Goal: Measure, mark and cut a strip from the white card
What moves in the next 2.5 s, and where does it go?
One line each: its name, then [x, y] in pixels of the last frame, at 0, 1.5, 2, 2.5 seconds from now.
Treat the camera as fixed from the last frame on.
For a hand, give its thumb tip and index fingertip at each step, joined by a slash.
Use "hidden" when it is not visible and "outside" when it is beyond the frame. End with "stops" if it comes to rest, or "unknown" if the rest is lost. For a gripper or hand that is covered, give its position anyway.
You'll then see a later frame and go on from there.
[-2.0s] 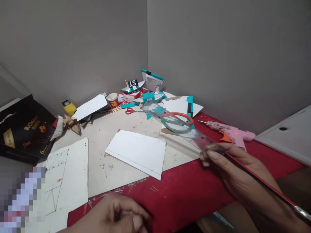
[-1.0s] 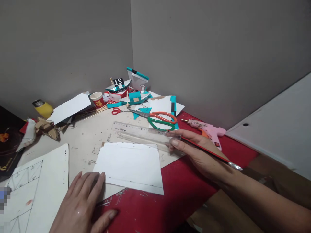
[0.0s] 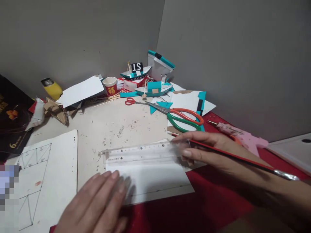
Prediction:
red and black pencil: [233, 157] [190, 161] stops
right hand: [179, 149]/[171, 142] [176, 152]/[167, 147] stops

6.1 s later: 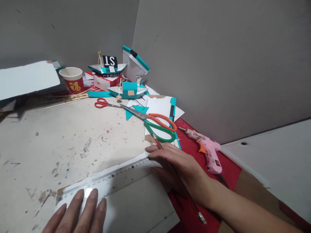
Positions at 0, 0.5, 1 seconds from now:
red and black pencil: [177, 176] [173, 183] [175, 178]
right hand: [156, 167]/[151, 160] [155, 172]/[146, 169] [155, 175]/[149, 169]

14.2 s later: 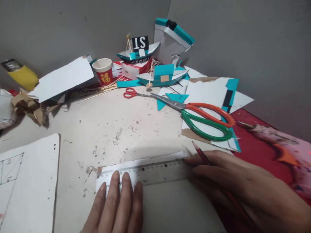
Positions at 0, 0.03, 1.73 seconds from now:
red and black pencil: [227, 193] [228, 193] [233, 201]
right hand: [205, 177]/[191, 177] [205, 178]/[190, 175] [202, 176]/[198, 184]

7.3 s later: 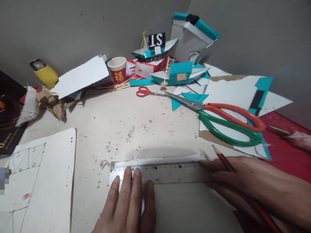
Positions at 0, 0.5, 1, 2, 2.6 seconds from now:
clear plastic ruler: hidden hidden [167, 174] [168, 175] [135, 142]
red and black pencil: hidden hidden [271, 214] [272, 219] outside

